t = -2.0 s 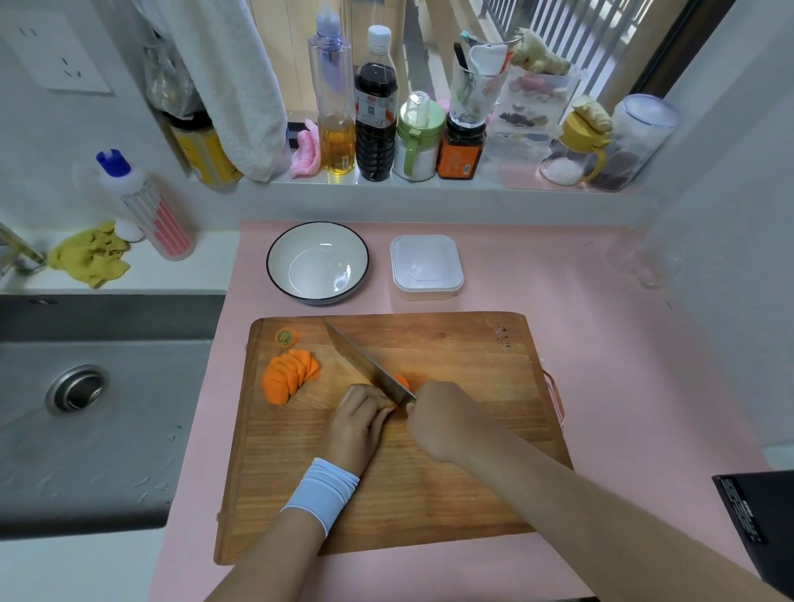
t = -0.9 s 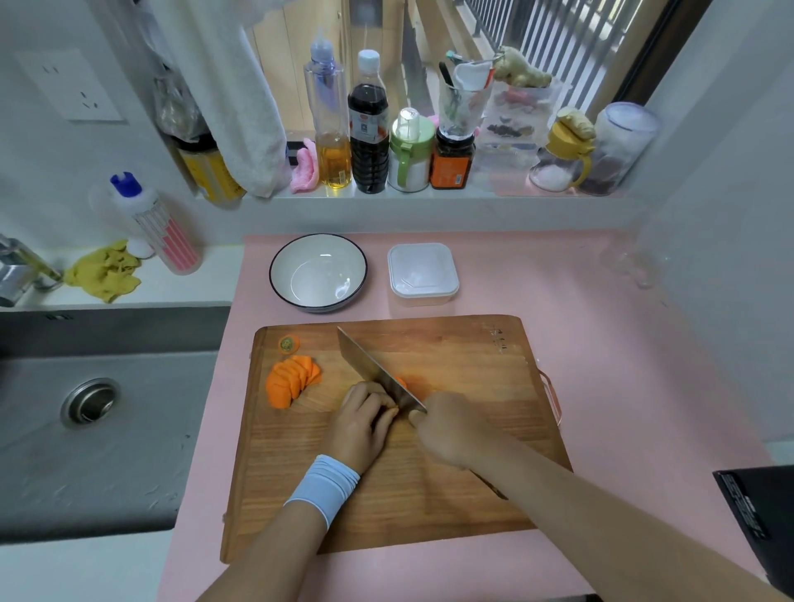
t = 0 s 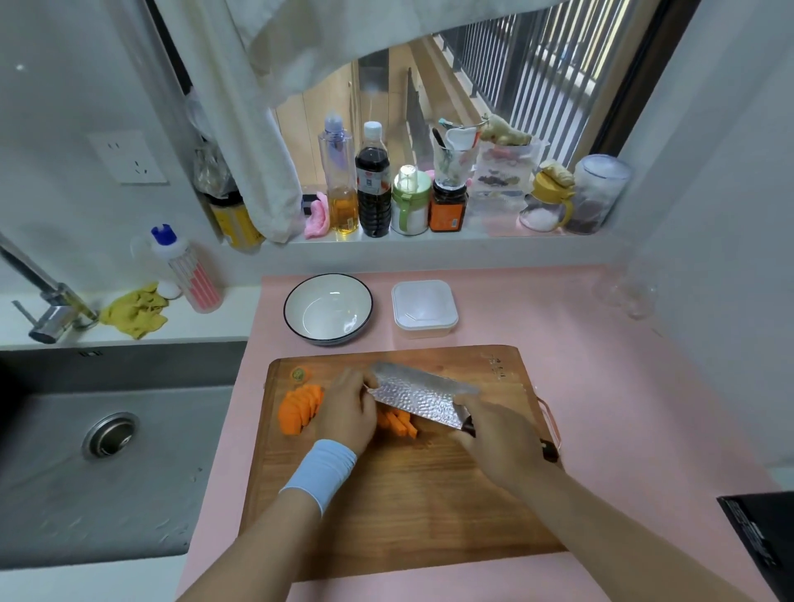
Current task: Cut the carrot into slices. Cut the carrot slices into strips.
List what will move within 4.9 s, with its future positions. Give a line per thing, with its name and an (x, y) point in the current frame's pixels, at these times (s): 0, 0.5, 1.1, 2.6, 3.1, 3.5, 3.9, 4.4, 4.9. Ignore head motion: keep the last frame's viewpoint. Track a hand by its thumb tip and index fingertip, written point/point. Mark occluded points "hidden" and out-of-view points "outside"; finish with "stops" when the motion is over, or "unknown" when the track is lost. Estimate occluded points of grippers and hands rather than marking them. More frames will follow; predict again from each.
steel cleaver with dark handle: (432, 398) (441, 388) (436, 382) (436, 382) (436, 382) (436, 382) (442, 388) (452, 391) (451, 413)
pile of carrot slices: (299, 407) (299, 407) (312, 398) (336, 370) (339, 368) (335, 373) stops
bunch of squarish carrot slices: (396, 421) (403, 428) (380, 417) (357, 391) (359, 395) (348, 397) stops
small stack of carrot pieces: hidden hidden hidden hidden (397, 398) (400, 432) (423, 437) (444, 427) (444, 426)
left hand: (360, 397)/(372, 390) (413, 443)/(416, 406) (331, 411)/(317, 373) (330, 396)/(323, 387) (349, 415)/(358, 390) (380, 434)/(388, 422) (412, 435)/(420, 428) (440, 428)/(440, 431) (435, 431)/(442, 427)
right hand: (449, 427)/(453, 399) (466, 438)/(460, 426) (372, 429)/(378, 396) (377, 399)/(359, 372) (394, 399)/(390, 397) (416, 431)/(410, 417) (463, 433)/(464, 390) (482, 414)/(467, 413) (479, 432)/(466, 424)

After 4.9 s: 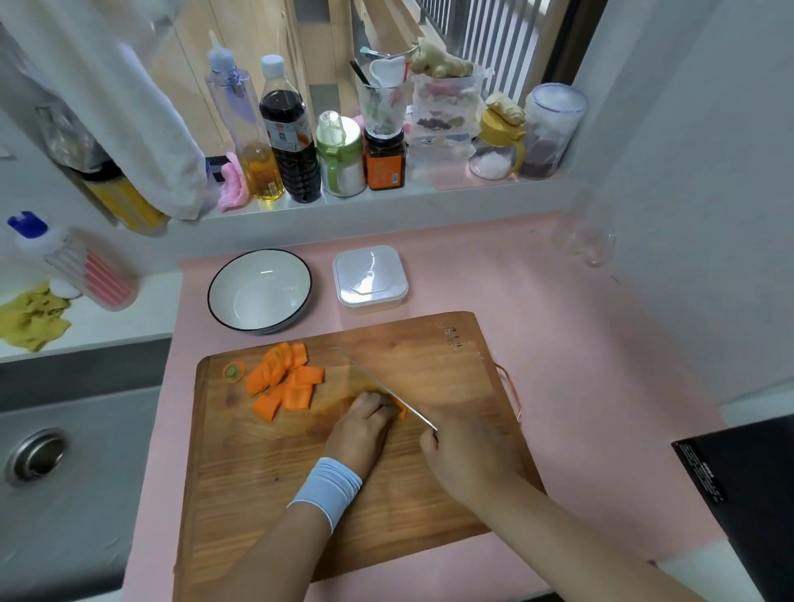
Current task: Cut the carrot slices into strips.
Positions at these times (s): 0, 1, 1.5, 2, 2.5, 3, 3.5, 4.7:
right hand: (430, 420)/(418, 411) (434, 421)/(426, 425) (433, 416)/(433, 432) (435, 423)/(431, 432) (439, 430)/(427, 420) (431, 421)/(424, 430) (433, 425)/(427, 431) (427, 426)/(429, 443)

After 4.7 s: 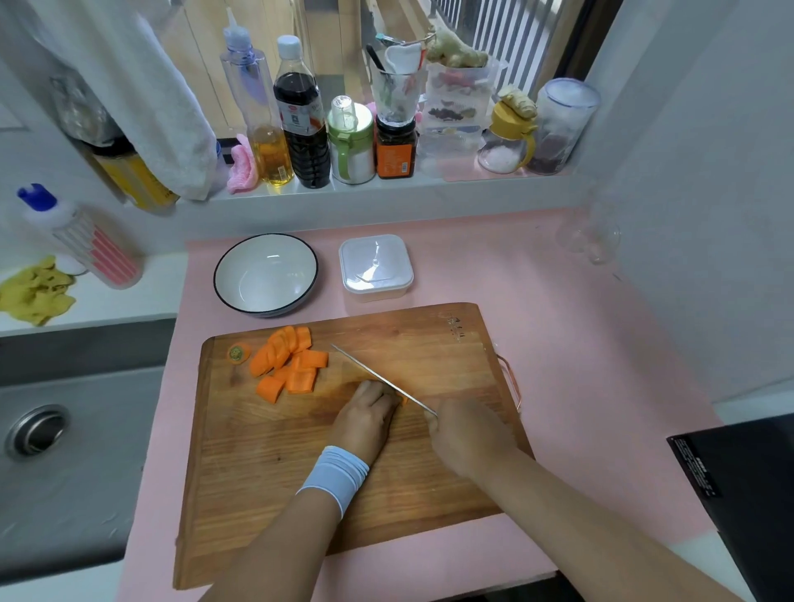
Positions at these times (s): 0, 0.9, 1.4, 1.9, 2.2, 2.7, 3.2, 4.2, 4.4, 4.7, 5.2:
steel cleaver with dark handle: (393, 386) (398, 385) (395, 381) (399, 387) (400, 388) (391, 382) (390, 384) (391, 385) (394, 386) (399, 367) (397, 407)
left hand: (390, 401)/(398, 399) (391, 399)/(396, 399) (396, 400)/(395, 403) (396, 399)/(394, 404) (395, 398)/(393, 404) (392, 399)/(391, 403) (390, 399)/(389, 405) (392, 400)/(390, 404) (392, 400)/(390, 404) (345, 402)/(361, 392) (399, 389)/(398, 372)
right hand: (430, 411)/(431, 428) (438, 412)/(446, 430) (431, 406)/(435, 422) (435, 410)/(437, 422) (437, 413)/(445, 431) (425, 409)/(428, 424) (426, 409)/(428, 422) (426, 409)/(429, 424) (429, 413)/(434, 427) (433, 391)/(437, 410) (459, 421)/(437, 405)

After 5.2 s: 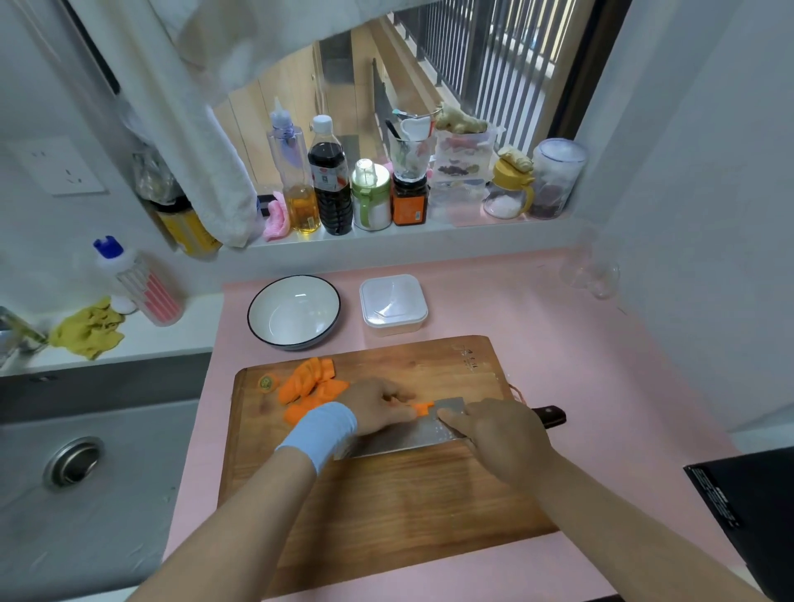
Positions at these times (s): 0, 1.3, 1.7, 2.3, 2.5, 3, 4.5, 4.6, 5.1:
steel cleaver with dark handle: (416, 431) (439, 378) (444, 391) (423, 400) (414, 398) (440, 393) (408, 401) (405, 404) (405, 409)
small stack of carrot pieces: (416, 407) (416, 426) (420, 433) (397, 432) (399, 424) (401, 431) (394, 428) stops
left hand: (418, 413)/(416, 398) (411, 440)/(412, 436) (425, 440)/(433, 418) (381, 446)/(378, 435) (393, 427)/(392, 412) (412, 402)/(413, 397) (394, 441)/(396, 413) (395, 440)/(395, 414) (403, 442)/(393, 411)
right hand: (474, 445)/(453, 429) (465, 409)/(464, 428) (472, 426)/(474, 449) (445, 432)/(440, 455) (439, 426)/(434, 452) (462, 421)/(459, 445) (435, 426)/(432, 448) (431, 429)/(430, 450) (432, 431)/(429, 454)

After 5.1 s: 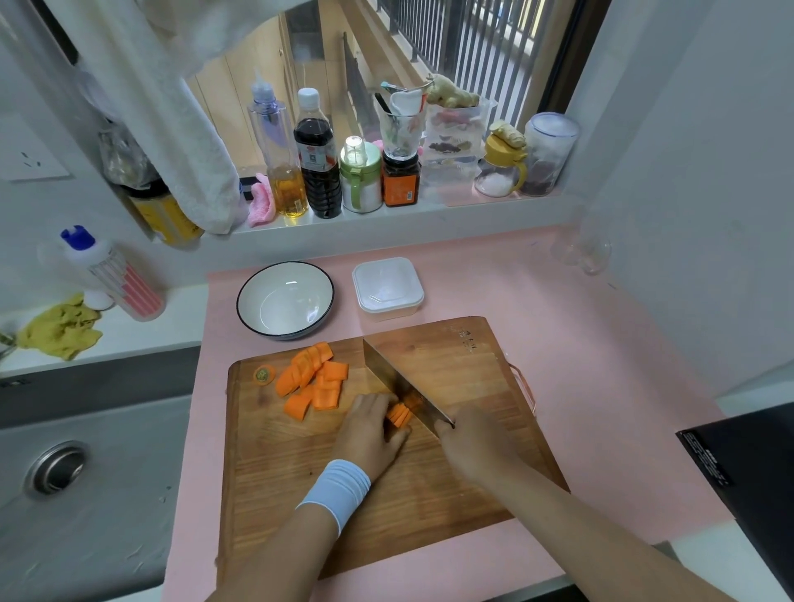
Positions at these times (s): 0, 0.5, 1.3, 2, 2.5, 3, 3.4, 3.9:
steel cleaver with dark handle: (411, 393) (407, 395) (408, 405) (407, 410) (406, 401) (407, 416) (405, 404) (405, 405)
left hand: (408, 427)/(397, 397) (383, 418)/(388, 409) (403, 420)/(402, 426) (402, 420)/(400, 424) (401, 426)/(400, 427) (403, 421)/(400, 424) (402, 425)/(402, 425) (397, 425)/(396, 423)
right hand: (439, 415)/(437, 437) (440, 417)/(437, 436) (440, 423)/(433, 421) (442, 436)/(438, 440) (439, 428)/(437, 444) (448, 444)/(444, 451) (439, 436)/(437, 448) (436, 434)/(435, 448)

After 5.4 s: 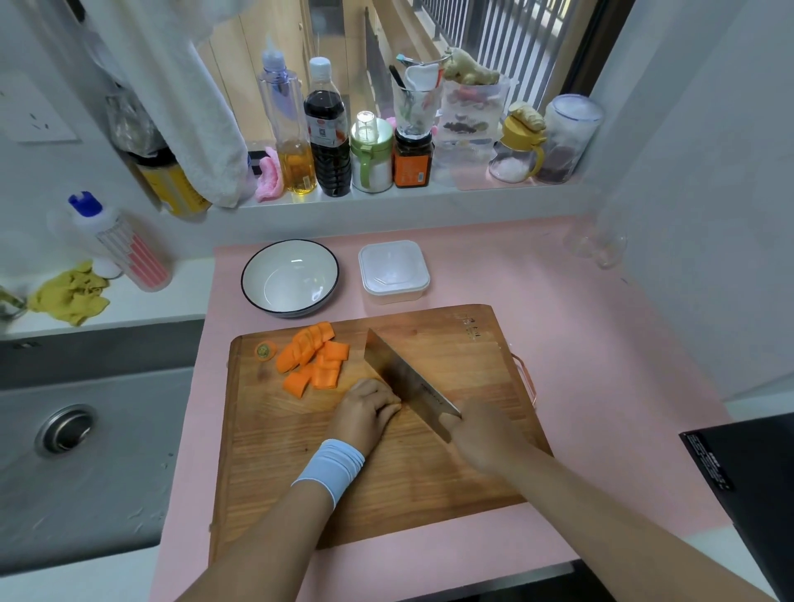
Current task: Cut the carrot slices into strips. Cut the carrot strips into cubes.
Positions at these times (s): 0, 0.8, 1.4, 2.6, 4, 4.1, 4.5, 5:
steel cleaver with dark handle: (414, 387) (414, 407) (408, 396) (402, 372) (417, 368) (415, 369) (411, 381) (409, 383)
small stack of carrot pieces: (404, 402) (408, 385) (435, 368) stops
left hand: (397, 404)/(399, 402) (389, 383)/(415, 388) (306, 353)/(329, 342) (330, 354)/(338, 347) (411, 398)/(400, 395) (409, 397)/(404, 398) (411, 396)/(413, 394) (410, 395)/(414, 391)
right hand: (441, 411)/(444, 429) (460, 408)/(438, 399) (441, 417)/(445, 433) (428, 400)/(426, 425) (447, 391)/(443, 410) (443, 391)/(441, 407) (438, 395)/(434, 400) (441, 411)/(432, 410)

